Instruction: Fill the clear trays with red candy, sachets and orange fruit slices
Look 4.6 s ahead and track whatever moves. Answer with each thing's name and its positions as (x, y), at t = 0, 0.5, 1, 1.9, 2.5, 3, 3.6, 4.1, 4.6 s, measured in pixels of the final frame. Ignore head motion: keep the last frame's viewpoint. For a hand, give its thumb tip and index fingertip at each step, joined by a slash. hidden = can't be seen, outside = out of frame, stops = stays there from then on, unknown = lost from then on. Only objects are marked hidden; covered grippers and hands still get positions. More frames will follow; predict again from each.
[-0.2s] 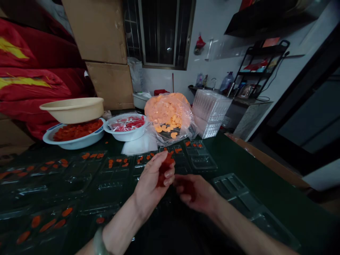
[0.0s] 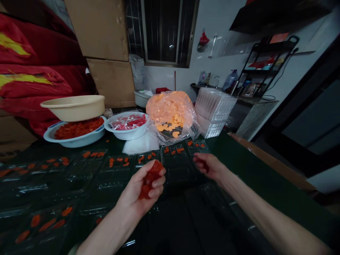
handful of orange-red fruit slices: (151, 178) (108, 191) outside outside outside outside outside outside outside
left hand: (155, 162)/(157, 170) (115, 175)/(118, 182) (89, 216)/(88, 239) outside outside outside outside outside outside
right hand: (197, 155)/(197, 157) (206, 135)/(206, 139) (175, 188)/(173, 182) (157, 214)/(157, 207) (155, 227)/(152, 225) (160, 221)/(161, 226) (146, 241)/(142, 240) (175, 219)/(171, 212) (155, 226)/(156, 225)

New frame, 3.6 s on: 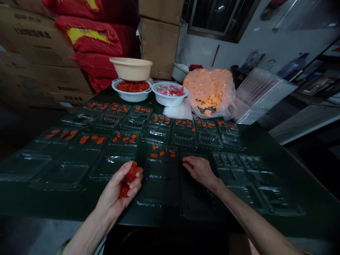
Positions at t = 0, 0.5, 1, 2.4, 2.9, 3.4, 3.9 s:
handful of orange-red fruit slices: (129, 179) (133, 179) (134, 179) (158, 184) (167, 175) (186, 170) (196, 165)
left hand: (134, 166)/(133, 168) (137, 167)/(136, 167) (137, 167)/(137, 167) (162, 171)/(161, 171) (171, 163)/(169, 163) (192, 157)/(188, 159) (204, 151)/(198, 153)
right hand: (185, 164)/(182, 163) (206, 160)/(202, 157) (189, 161)/(189, 161) (188, 202)/(192, 206) (227, 160)/(227, 160) (226, 159)/(222, 150) (227, 161)/(219, 146)

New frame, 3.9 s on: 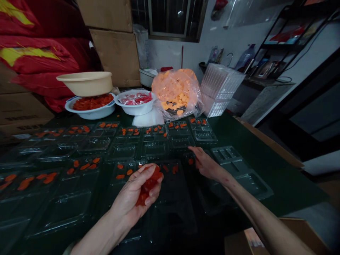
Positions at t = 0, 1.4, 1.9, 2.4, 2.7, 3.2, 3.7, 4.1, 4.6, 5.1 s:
handful of orange-red fruit slices: (149, 186) (163, 176) (189, 171) hidden hidden hidden (164, 163) (169, 165) (169, 165) (172, 168)
left hand: (156, 167)/(154, 168) (168, 159)/(166, 163) (201, 172)/(202, 171) (206, 175)/(204, 175) (205, 176)/(199, 175) (179, 147)/(178, 156) (170, 150)/(169, 155) (175, 155)/(179, 156) (174, 155)/(177, 157) (177, 156)/(180, 161)
right hand: (198, 162)/(188, 148) (194, 155)/(192, 157) unknown

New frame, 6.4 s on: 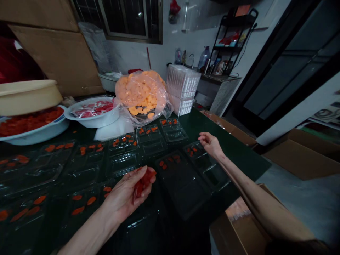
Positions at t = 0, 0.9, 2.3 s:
handful of orange-red fruit slices: (143, 183) (163, 194) (91, 250)
left hand: (148, 168)/(154, 172) (166, 184)/(171, 183) (88, 219)/(100, 225)
right hand: (200, 138)/(201, 134) (156, 180)/(155, 184) (92, 210)/(83, 204)

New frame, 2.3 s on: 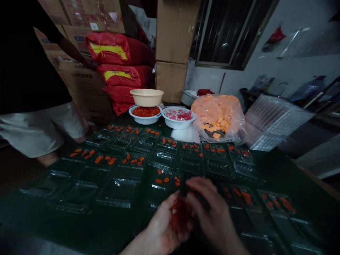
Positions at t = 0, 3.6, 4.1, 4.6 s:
handful of red candy: hidden hidden (140, 109) (145, 114)
left hand: (180, 191)/(187, 202) (148, 109)/(144, 107) (143, 103)/(143, 104) (148, 112)/(148, 109)

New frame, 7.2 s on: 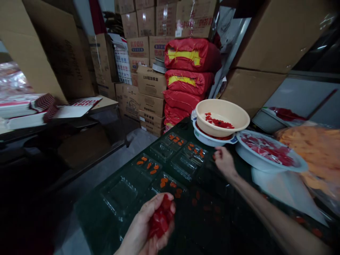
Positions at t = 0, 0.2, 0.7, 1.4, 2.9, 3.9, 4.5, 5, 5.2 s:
handful of red candy: (161, 217) (172, 220) (182, 225) (158, 220) (125, 243) outside outside outside outside
left hand: (166, 193)/(170, 195) (177, 199)/(179, 201) (187, 206)/(187, 204) (163, 200)/(164, 198) (131, 212)/(133, 223) (187, 244)/outside (188, 242)/(198, 242) (220, 252)/outside outside/(226, 252)
right hand: (216, 155)/(214, 152) (180, 185)/(170, 195) unknown

